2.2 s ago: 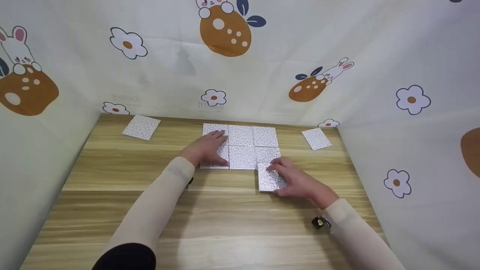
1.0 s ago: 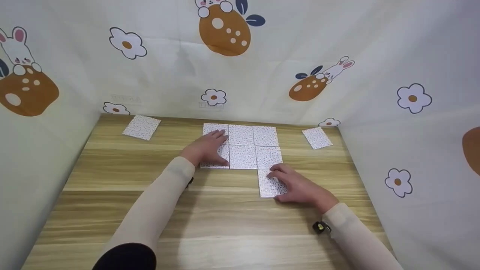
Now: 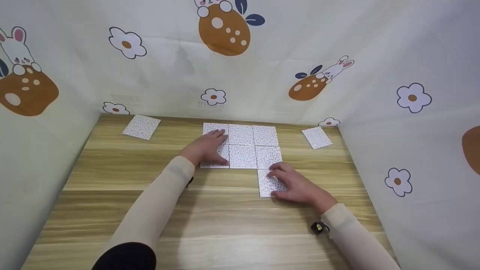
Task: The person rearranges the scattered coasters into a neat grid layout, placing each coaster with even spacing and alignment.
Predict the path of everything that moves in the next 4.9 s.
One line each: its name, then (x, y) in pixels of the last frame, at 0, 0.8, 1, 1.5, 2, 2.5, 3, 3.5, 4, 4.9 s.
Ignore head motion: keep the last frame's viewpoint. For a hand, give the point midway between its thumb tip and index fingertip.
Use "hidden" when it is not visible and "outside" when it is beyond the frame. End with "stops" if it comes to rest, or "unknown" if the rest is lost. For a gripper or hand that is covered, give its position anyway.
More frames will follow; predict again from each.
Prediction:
white speckled square coaster: (317, 137) (317, 137) (317, 137) (317, 137) (316, 138) (316, 137) (316, 136) (315, 136) (305, 136) (288, 143)
right hand: (267, 188) (283, 164) (297, 153) (316, 140) (318, 139) (315, 137) (312, 139) (312, 140) (301, 140) (285, 148)

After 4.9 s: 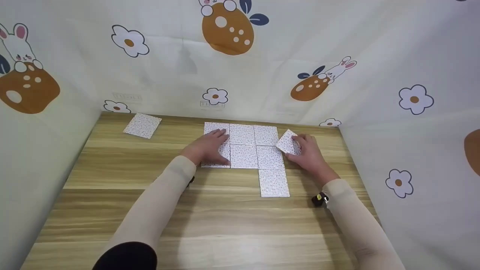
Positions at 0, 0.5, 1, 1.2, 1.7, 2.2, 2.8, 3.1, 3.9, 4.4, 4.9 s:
white speckled square coaster: (290, 143) (279, 150) (266, 158) (262, 160) (252, 168) (244, 174) (242, 176) (242, 179) (244, 182) stops
right hand: (286, 149) (274, 155) (263, 162) (259, 165) (248, 173) (239, 179) (237, 182) (237, 184) (239, 188) stops

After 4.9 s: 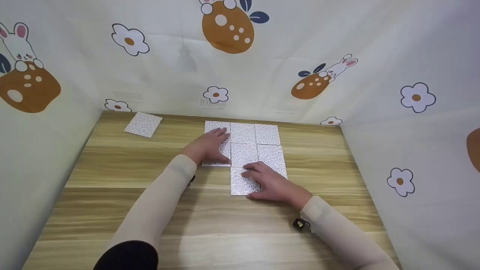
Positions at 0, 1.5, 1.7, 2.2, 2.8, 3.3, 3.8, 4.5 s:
left hand: (227, 150) (227, 150) (227, 150) (227, 145) (207, 149) (184, 146) (173, 141) (147, 124)
right hand: (241, 188) (254, 175) (259, 170) stops

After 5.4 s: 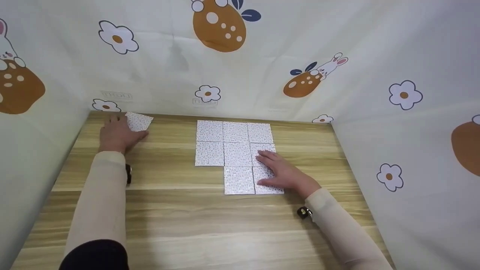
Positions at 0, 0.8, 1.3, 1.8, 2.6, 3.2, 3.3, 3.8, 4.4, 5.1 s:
white speckled square coaster: (135, 124) (142, 127) (153, 135) (166, 140) (187, 156) (199, 170) (201, 172) (206, 178) stops
left hand: (132, 126) (138, 131) (150, 139) (162, 144) (182, 159) (197, 174) (198, 175) (204, 182) stops

